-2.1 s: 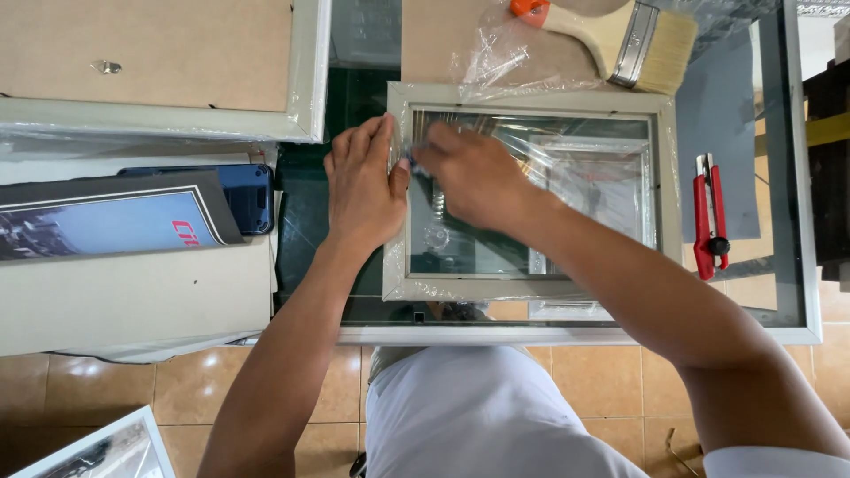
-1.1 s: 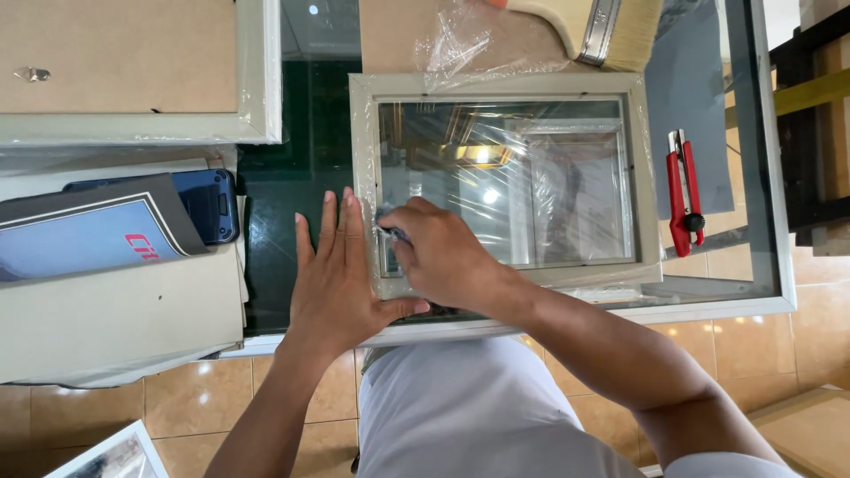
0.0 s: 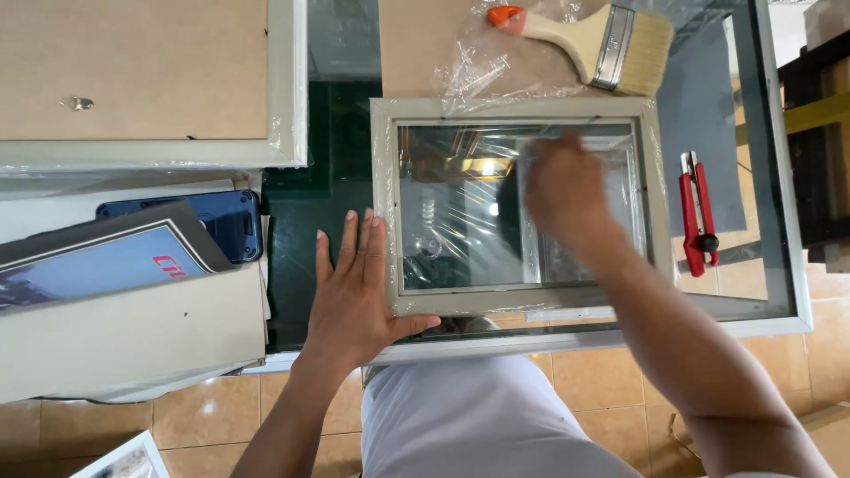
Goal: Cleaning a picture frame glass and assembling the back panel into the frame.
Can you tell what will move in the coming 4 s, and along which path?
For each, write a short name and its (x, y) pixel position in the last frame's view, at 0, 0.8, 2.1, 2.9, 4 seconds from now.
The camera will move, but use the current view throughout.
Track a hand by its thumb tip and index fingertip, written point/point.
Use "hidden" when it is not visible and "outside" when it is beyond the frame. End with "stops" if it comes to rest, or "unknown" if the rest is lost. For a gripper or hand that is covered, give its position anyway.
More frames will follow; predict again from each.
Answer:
gray-blue cleaning cloth: (530, 166) (416, 261) (629, 204) (437, 253) (612, 149)
right hand: (544, 169)/(536, 155) (444, 286)/(407, 265) (651, 221)/(628, 215) (456, 277)/(435, 265) (618, 167)/(607, 146)

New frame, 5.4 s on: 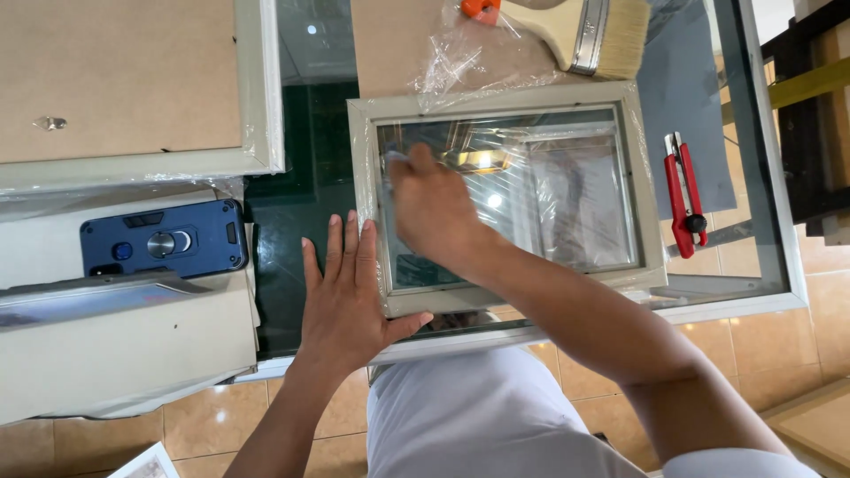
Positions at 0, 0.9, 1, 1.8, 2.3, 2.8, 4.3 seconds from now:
gray-blue cleaning cloth: (396, 162) (457, 186) (529, 164) (599, 192) (595, 183) (491, 215) (580, 142)
right hand: (421, 201)/(409, 172) (485, 215)/(461, 178) (544, 185)/(530, 154) (616, 208)/(600, 177) (610, 202)/(598, 175) (510, 226)/(491, 199) (596, 161)/(584, 143)

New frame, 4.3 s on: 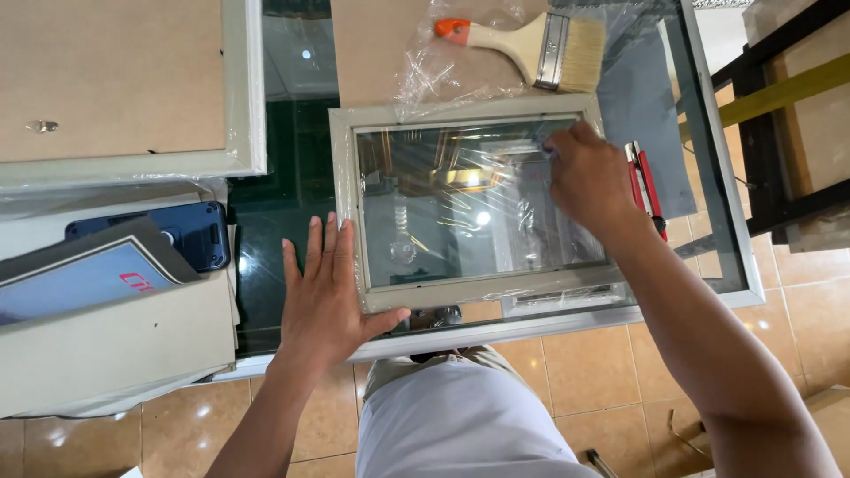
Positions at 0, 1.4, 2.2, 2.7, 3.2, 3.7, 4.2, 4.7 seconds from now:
gray-blue cleaning cloth: (549, 145) (384, 161) (432, 247) (375, 155) (416, 147) (481, 137) (537, 133) (580, 130)
left hand: (409, 314)/(342, 225) (411, 316)/(349, 227) (433, 261)/(430, 235) (367, 164)/(359, 146) (408, 159)/(405, 142) (477, 151)/(478, 131) (526, 153)/(529, 134) (572, 146)/(576, 128)
right hand: (564, 162)/(552, 146) (411, 174)/(396, 156) (434, 243)/(440, 224) (594, 114)/(593, 95) (596, 116)/(597, 104) (596, 118)/(596, 106) (598, 122)/(602, 108) (594, 128)/(603, 110)

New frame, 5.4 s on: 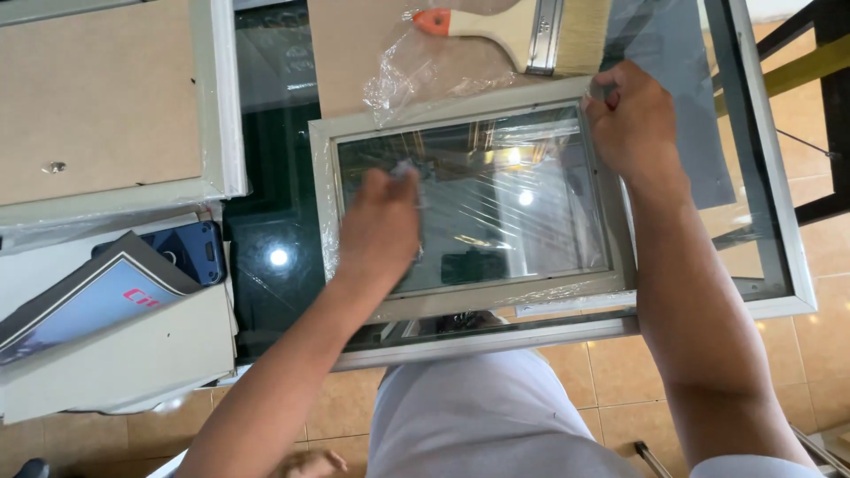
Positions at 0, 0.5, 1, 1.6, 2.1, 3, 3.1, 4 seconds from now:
gray-blue cleaning cloth: (405, 179) (516, 230) (384, 250) (449, 266) (439, 270) (358, 267) (437, 226) (544, 141)
left hand: (411, 207)/(419, 177) (574, 214)/(574, 202) (385, 254)/(380, 220) (461, 287)/(446, 245) (436, 280)/(427, 242) (333, 258)/(314, 213) (334, 258)/(315, 213) (336, 258)/(321, 214)
right hand: (591, 108)/(600, 88) (590, 111)/(600, 91) (563, 141)/(569, 88) (463, 293)/(454, 241) (442, 313)/(422, 249) (378, 259)/(356, 240) (465, 227)/(430, 199) (544, 160)/(532, 128)

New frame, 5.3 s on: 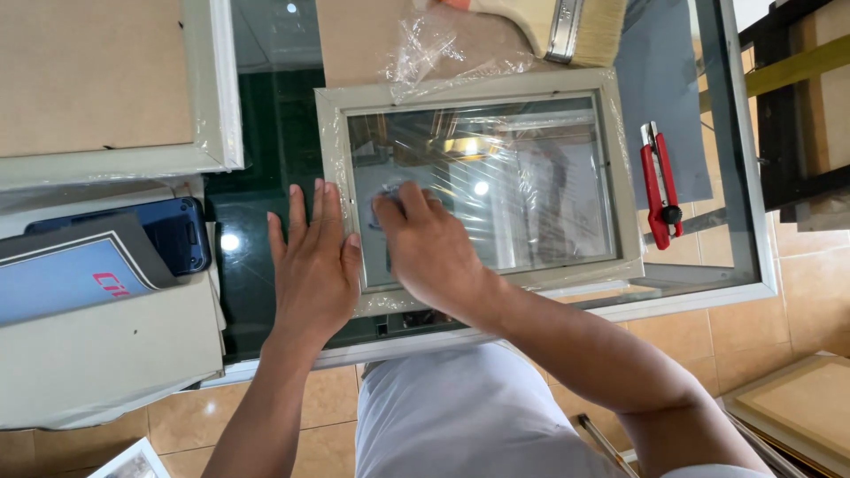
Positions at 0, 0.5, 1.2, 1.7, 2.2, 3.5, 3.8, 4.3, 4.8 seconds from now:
gray-blue cleaning cloth: (388, 202) (415, 176) (559, 155) (473, 252) (554, 182) (755, 138) (726, 151) (742, 171) (742, 171)
left hand: (353, 238)/(334, 189) (352, 238)/(334, 189) (353, 240)/(329, 189) (353, 239)/(334, 190) (353, 242)/(332, 194) (408, 288)/(385, 271) (460, 335)/(455, 324) (329, 444)/(305, 419) outside
right hand: (411, 223)/(389, 208) (431, 187)/(421, 169) (579, 157)/(561, 139) (494, 248)/(465, 258) (574, 189)/(541, 187) (736, 153)/(767, 131) (705, 164)/(737, 141) (453, 181)/(442, 143) (146, 332)/(154, 224)

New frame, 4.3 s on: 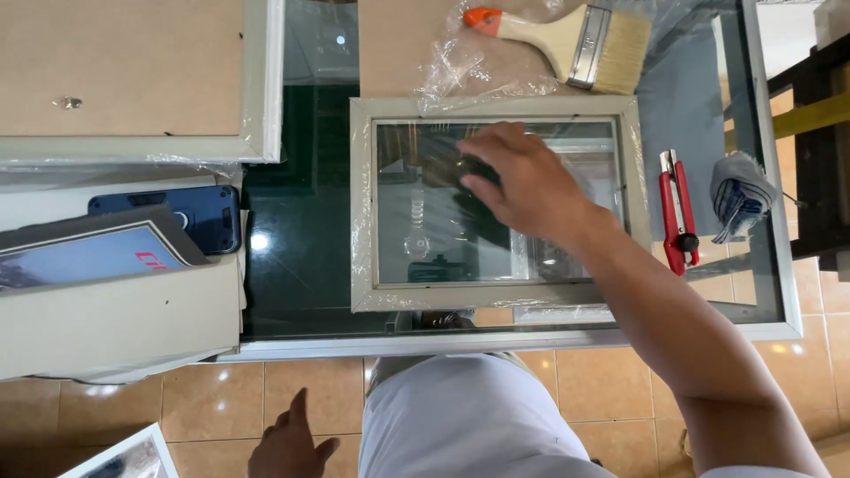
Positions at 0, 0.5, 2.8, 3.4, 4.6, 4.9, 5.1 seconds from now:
blue photo print with dark border and white back: (93, 252) (93, 252) (246, 183) (490, 188) (490, 192) (495, 198) (497, 200)
left hand: (334, 428)/(314, 403) (60, 312)/(26, 320) (248, 246)/(272, 171) (551, 274)/(549, 222) (489, 217)/(455, 147) (486, 214)/(456, 143) (492, 151)/(472, 109)
right hand: (470, 181)/(463, 146) (192, 287)/(207, 199) (496, 236)/(501, 117) (611, 213)/(633, 137) (504, 216)/(528, 143) (555, 118)/(565, 66) (565, 77)/(566, 31)

